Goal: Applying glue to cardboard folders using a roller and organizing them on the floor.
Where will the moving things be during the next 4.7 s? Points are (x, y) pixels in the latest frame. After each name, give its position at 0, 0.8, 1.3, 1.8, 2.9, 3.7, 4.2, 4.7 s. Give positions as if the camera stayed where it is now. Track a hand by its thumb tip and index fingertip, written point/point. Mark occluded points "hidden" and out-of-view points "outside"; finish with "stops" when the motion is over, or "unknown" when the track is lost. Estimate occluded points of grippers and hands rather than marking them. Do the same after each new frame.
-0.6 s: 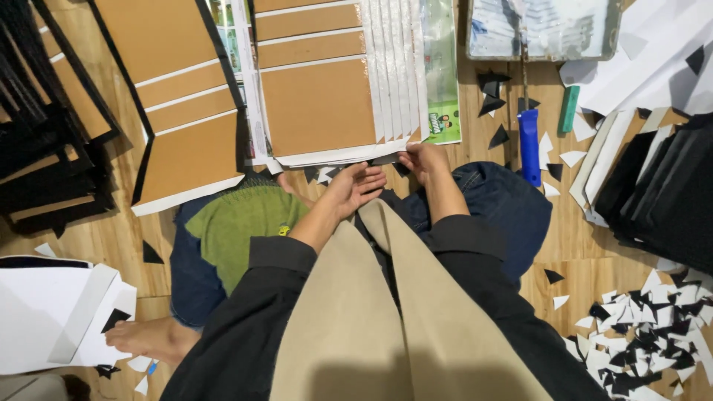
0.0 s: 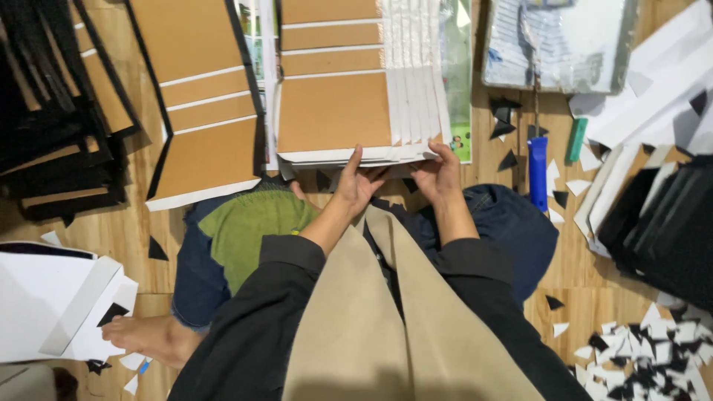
stack of brown cardboard folders with white flaps: (356, 69) (354, 64) (356, 66) (359, 59) outside hidden hidden hidden
left hand: (361, 141)/(369, 148) (365, 140)/(375, 143) (365, 140)/(376, 144) (366, 131)/(360, 130) outside (389, 79)/(380, 61) (259, 183)/(239, 161) (209, 170)/(198, 153)
right hand: (431, 143)/(423, 140) (430, 138)/(428, 139) (431, 138)/(431, 141) (461, 122)/(427, 118) (393, 144)/(398, 147) (394, 149)/(395, 152) (398, 149)/(402, 151) (451, 153)/(450, 158)

